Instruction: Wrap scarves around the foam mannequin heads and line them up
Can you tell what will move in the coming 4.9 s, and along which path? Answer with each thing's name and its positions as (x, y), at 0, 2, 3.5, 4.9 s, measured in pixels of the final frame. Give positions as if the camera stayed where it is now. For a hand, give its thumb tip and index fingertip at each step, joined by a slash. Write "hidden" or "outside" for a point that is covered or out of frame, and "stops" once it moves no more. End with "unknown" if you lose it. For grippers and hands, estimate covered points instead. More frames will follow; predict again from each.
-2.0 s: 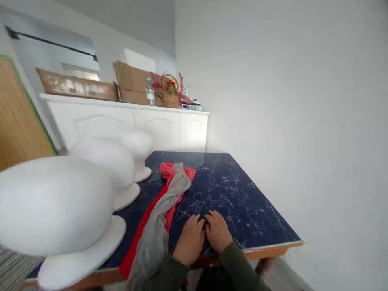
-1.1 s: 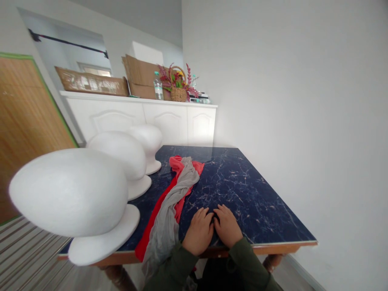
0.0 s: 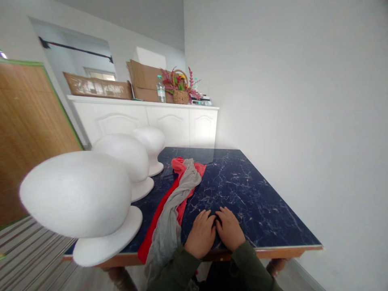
white foam mannequin head: (84, 205) (227, 189) (222, 192) (222, 192)
gray scarf: (171, 213) (171, 213) (207, 228) (255, 148)
left hand: (211, 227)/(216, 218) (202, 215)/(198, 196) (181, 220)/(183, 204) (115, 134)/(153, 135)
right hand: (220, 221)/(215, 213) (227, 220)/(232, 208) (208, 234)/(214, 257) (287, 141)/(280, 140)

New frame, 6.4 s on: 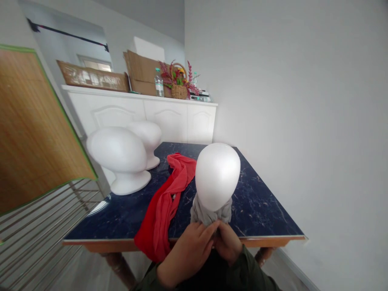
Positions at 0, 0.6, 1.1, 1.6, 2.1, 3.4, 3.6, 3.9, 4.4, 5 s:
white foam mannequin head: (217, 181) (217, 181) (217, 181) (217, 181) (217, 181) (216, 185) (239, 156) (245, 126) (241, 144) (241, 147)
gray scarf: (211, 215) (206, 220) (207, 226) (206, 227) (205, 229) (214, 243) (231, 222) (254, 186) (243, 179) (252, 176)
left hand: (210, 245)/(220, 226) (201, 242)/(221, 230) (201, 238)/(194, 213) (201, 239)/(199, 222) (201, 232)/(200, 217) (212, 221)/(200, 194) (235, 192)/(222, 166) (246, 151)/(240, 138) (233, 162)/(230, 153) (172, 204)/(166, 198)
right hand: (212, 217)/(205, 216) (218, 218)/(203, 218) (204, 240)/(199, 221) (199, 249)/(198, 226) (204, 236)/(204, 228) (214, 226)/(218, 203) (234, 191)/(237, 174) (248, 154)/(250, 141) (239, 169)/(248, 159) (235, 192)/(236, 180)

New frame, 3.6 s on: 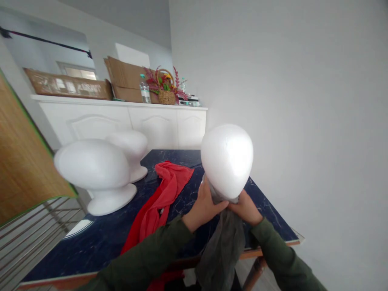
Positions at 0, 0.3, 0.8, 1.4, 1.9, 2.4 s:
white foam mannequin head: (227, 165) (234, 131) (232, 148) (227, 152) stops
gray scarf: (223, 238) (247, 193) (236, 186) (247, 182) stops
coral pink scarf: (166, 191) (166, 191) (166, 191) (166, 191) (172, 205) (228, 214)
left hand: (226, 203)/(212, 175) (237, 156)/(230, 143) (225, 167)/(222, 158) (159, 221)/(153, 214) (173, 239)/(177, 227) (152, 217)/(153, 208)
right hand: (225, 201)/(228, 182) (239, 159)/(240, 145) (232, 174)/(241, 163) (228, 200)/(228, 186) (179, 192)/(176, 200) (231, 210)/(235, 205)

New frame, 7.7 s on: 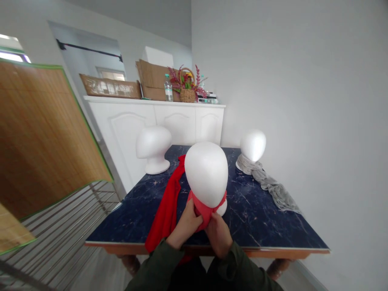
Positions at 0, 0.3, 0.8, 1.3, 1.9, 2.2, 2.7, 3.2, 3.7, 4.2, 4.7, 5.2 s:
white foam mannequin head: (206, 179) (206, 179) (206, 179) (204, 180) (270, 165) (266, 164) stops
white foam mannequin head: (154, 148) (154, 148) (154, 148) (154, 148) (154, 148) (154, 148) (154, 148) (154, 148) (151, 147) (152, 146) (186, 185) (197, 189)
coral pink scarf: (204, 212) (205, 218) (199, 222) (204, 220) (257, 193) stops
bright red scarf: (168, 204) (168, 204) (168, 204) (168, 204) (168, 204) (168, 204) (168, 204) (198, 203) (228, 201) (226, 201) (217, 219) (245, 242)
left hand: (204, 216)/(202, 196) (205, 217)/(211, 212) (199, 228)/(199, 232) (205, 217)/(196, 198) (260, 199)/(253, 180) (253, 194)/(247, 182) (167, 212)/(161, 209) (183, 248)/(187, 240) (157, 166)/(142, 162) (162, 162)/(151, 160) (193, 211)/(184, 200) (205, 212)/(189, 200)
right hand: (211, 211)/(204, 204) (202, 228)/(207, 209) (218, 214)/(217, 206) (218, 212)/(214, 197) (266, 194)/(268, 184) (265, 198)/(271, 188) (238, 245)/(236, 237) (195, 188)/(193, 193) (230, 187)/(230, 186) (229, 186)/(226, 185) (208, 189)/(210, 188) (248, 217)/(242, 212)

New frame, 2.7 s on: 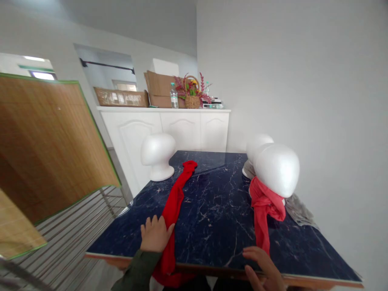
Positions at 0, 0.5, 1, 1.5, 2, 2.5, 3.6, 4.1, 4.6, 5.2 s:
white foam mannequin head: (159, 154) (159, 154) (155, 155) (155, 154) (186, 198) (198, 202) (175, 226) stops
bright red scarf: (173, 206) (200, 215) (233, 214) (231, 213) (222, 235) (253, 273) outside (171, 244) (228, 249) (199, 263)
left hand: (168, 225)/(162, 220) (183, 270)/(188, 259) (160, 174)/(147, 169) (165, 169)/(155, 168) (195, 225)/(186, 212) (208, 227)/(191, 213) (152, 271)/(154, 268) (45, 169)/(75, 154) (161, 204)/(165, 215) (184, 264)/(194, 255)
right hand: (246, 271)/(242, 259) (198, 199)/(196, 204) (235, 198)/(236, 196) (234, 197)/(231, 195) (212, 199)/(214, 199) (255, 239)/(249, 231) (229, 269)/(229, 285) (280, 225)/(273, 225) (226, 208)/(228, 204) (208, 251)/(211, 248)

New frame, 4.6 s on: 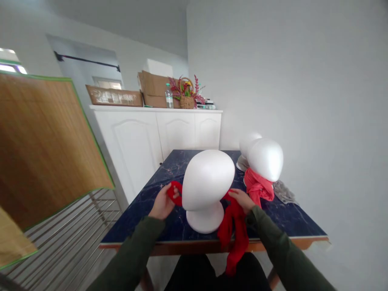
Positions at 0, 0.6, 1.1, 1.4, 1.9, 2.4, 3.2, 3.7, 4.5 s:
white foam mannequin head: (207, 187) (207, 187) (207, 187) (207, 187) (207, 187) (207, 187) (248, 191) (297, 189) (298, 191)
bright red scarf: (233, 218) (211, 232) (203, 224) (202, 225) (202, 227) (199, 239) (249, 252) (295, 230) (295, 232)
left hand: (173, 190)/(177, 199) (198, 235)/(205, 228) (203, 235)/(201, 222) (201, 228)/(202, 219) (186, 214)/(190, 211) (166, 274)/(172, 259) (237, 231)/(229, 206) (280, 222)/(270, 197) (218, 227)/(227, 219)
right hand: (228, 190)/(229, 188) (216, 224)/(218, 223) (207, 231)/(207, 220) (216, 228)/(215, 222) (217, 222)/(214, 216) (231, 210)/(226, 205) (256, 216)/(249, 205) (301, 208)/(296, 205) (223, 226)/(214, 213)

